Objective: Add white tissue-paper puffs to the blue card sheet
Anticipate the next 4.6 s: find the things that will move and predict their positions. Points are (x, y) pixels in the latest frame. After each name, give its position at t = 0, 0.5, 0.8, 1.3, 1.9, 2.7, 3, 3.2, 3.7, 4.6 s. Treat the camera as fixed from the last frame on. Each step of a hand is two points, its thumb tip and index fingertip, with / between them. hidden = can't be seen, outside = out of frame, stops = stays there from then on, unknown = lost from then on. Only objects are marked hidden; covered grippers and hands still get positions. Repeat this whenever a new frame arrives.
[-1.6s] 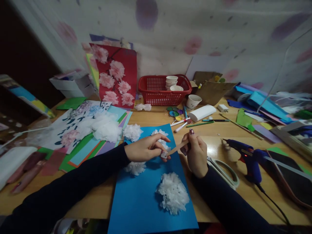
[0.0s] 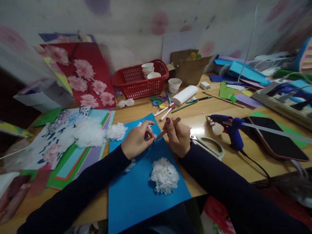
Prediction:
wooden craft stick: (166, 131) (160, 135) (157, 139) (170, 125) (170, 125) (169, 125) stops
left hand: (153, 138)/(156, 125) (138, 137)/(147, 125) (135, 140)/(146, 126) (124, 127)/(135, 116) (92, 121)/(91, 121) (94, 122)/(94, 122) (91, 118)/(92, 121) (91, 115)/(93, 118) (94, 120)/(95, 116) (100, 119)/(99, 121)
right hand: (169, 121)/(163, 130) (161, 129)/(158, 136) (157, 136)/(156, 141) (177, 110)/(171, 123) (177, 110)/(172, 121) (174, 111)/(170, 122) stops

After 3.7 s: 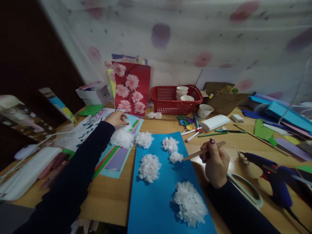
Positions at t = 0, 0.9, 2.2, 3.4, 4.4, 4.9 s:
wooden craft stick: (203, 151) (201, 152) (195, 155) (196, 155) (201, 155) (196, 156)
white tissue-paper piece: hidden (129, 124) (179, 155) (182, 158) (182, 161) (181, 162)
left hand: (127, 124)/(128, 120) (132, 124)/(130, 125) (180, 155)/(181, 150) (181, 159)/(183, 154) (185, 168)/(185, 156) (185, 164)/(186, 155)

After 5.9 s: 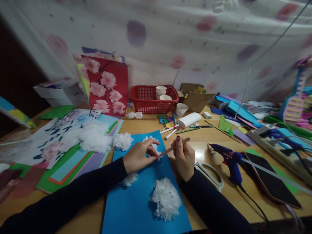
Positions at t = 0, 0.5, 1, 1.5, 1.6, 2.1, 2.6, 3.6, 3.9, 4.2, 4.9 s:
white tissue-paper piece: hidden hidden hidden hidden hidden hidden hidden hidden (102, 115) (133, 124) (154, 147)
left hand: (155, 158)/(160, 146) (156, 157)/(162, 145) (150, 152)/(158, 146) (146, 151)/(153, 149) (146, 150)/(153, 148) (127, 136)/(131, 137) (103, 119)/(103, 122) (103, 120)/(105, 112) (105, 117)/(105, 111) (128, 127)/(130, 119) (154, 150)/(154, 142)
right hand: (178, 139)/(172, 147) (177, 146)/(171, 153) (172, 147)/(167, 154) (177, 146)/(170, 153) (181, 144)/(173, 152) (175, 144)/(170, 152) (184, 137)/(177, 147) (183, 138)/(176, 148) (183, 138)/(176, 148) (182, 138)/(175, 147) (183, 137)/(175, 145)

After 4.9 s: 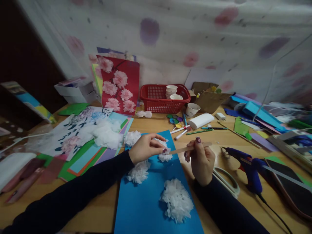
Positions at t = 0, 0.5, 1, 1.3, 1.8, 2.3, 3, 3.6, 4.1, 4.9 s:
wooden craft stick: (189, 149) (190, 147) (190, 149) (190, 148) (190, 151) (187, 149) (188, 153) (183, 154) (199, 151) (186, 153)
white tissue-paper piece: (165, 148) (166, 147) (166, 150) (166, 150) (169, 155) (176, 158) (171, 157) hidden hidden hidden
left hand: (166, 151)/(165, 142) (166, 151)/(165, 141) (167, 153)/(166, 143) (168, 152)/(167, 144) (169, 156)/(168, 144) (175, 159)/(177, 147) (170, 156)/(177, 143) (146, 157)/(156, 150) (147, 159)/(156, 150) (145, 164)/(154, 154)
right hand: (198, 139)/(188, 147) (204, 138)/(194, 145) (202, 139)/(193, 146) (201, 138)/(192, 146) (198, 139)/(189, 150) (192, 138)/(184, 146) (193, 142)/(186, 150) (182, 155)/(179, 160) (207, 145)/(194, 151) (192, 146)/(183, 154)

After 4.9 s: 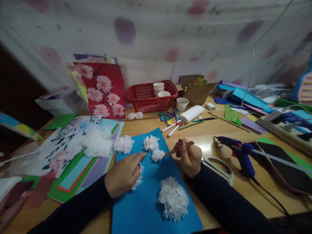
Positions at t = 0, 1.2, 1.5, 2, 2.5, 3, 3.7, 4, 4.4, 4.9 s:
wooden craft stick: (176, 150) (184, 146) (182, 147) (176, 151) (176, 154) (183, 150) (183, 150) (180, 151) (180, 159) (171, 163)
white tissue-paper piece: hidden hidden hidden hidden hidden hidden (86, 132) (114, 146) (154, 162) (159, 162)
left hand: (138, 167)/(147, 155) (140, 204)/(149, 158) (140, 198)/(149, 162) (139, 188)/(147, 168) (139, 190)/(146, 168) (83, 130)/(87, 130) (87, 131)/(90, 130) (110, 146)/(115, 142) (151, 163)/(154, 164) (153, 159)/(160, 161)
right hand: (181, 142)/(174, 152) (192, 137)/(183, 147) (192, 135)/(183, 145) (179, 143)/(174, 150) (182, 147)/(176, 153) (197, 138)/(186, 145) (195, 139)/(186, 146) (194, 142)/(184, 149) (192, 147)/(180, 156) (170, 161)/(166, 164)

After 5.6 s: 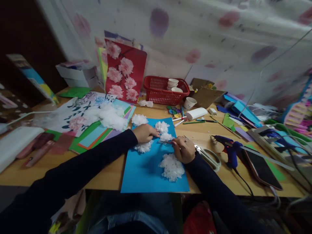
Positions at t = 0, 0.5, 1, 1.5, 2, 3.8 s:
wooden craft stick: (171, 142) (166, 142) (179, 135) (177, 135) (178, 135) (193, 145)
left hand: (152, 136)/(160, 138) (150, 137)/(159, 140) (150, 136)/(159, 139) (150, 136)/(159, 138) (151, 137)/(159, 140) (166, 141)/(168, 140)
right hand: (173, 144)/(169, 144) (164, 147)/(163, 148) (183, 129)/(177, 134) (182, 129)/(176, 135) (184, 128)/(177, 133) (199, 141)/(189, 147)

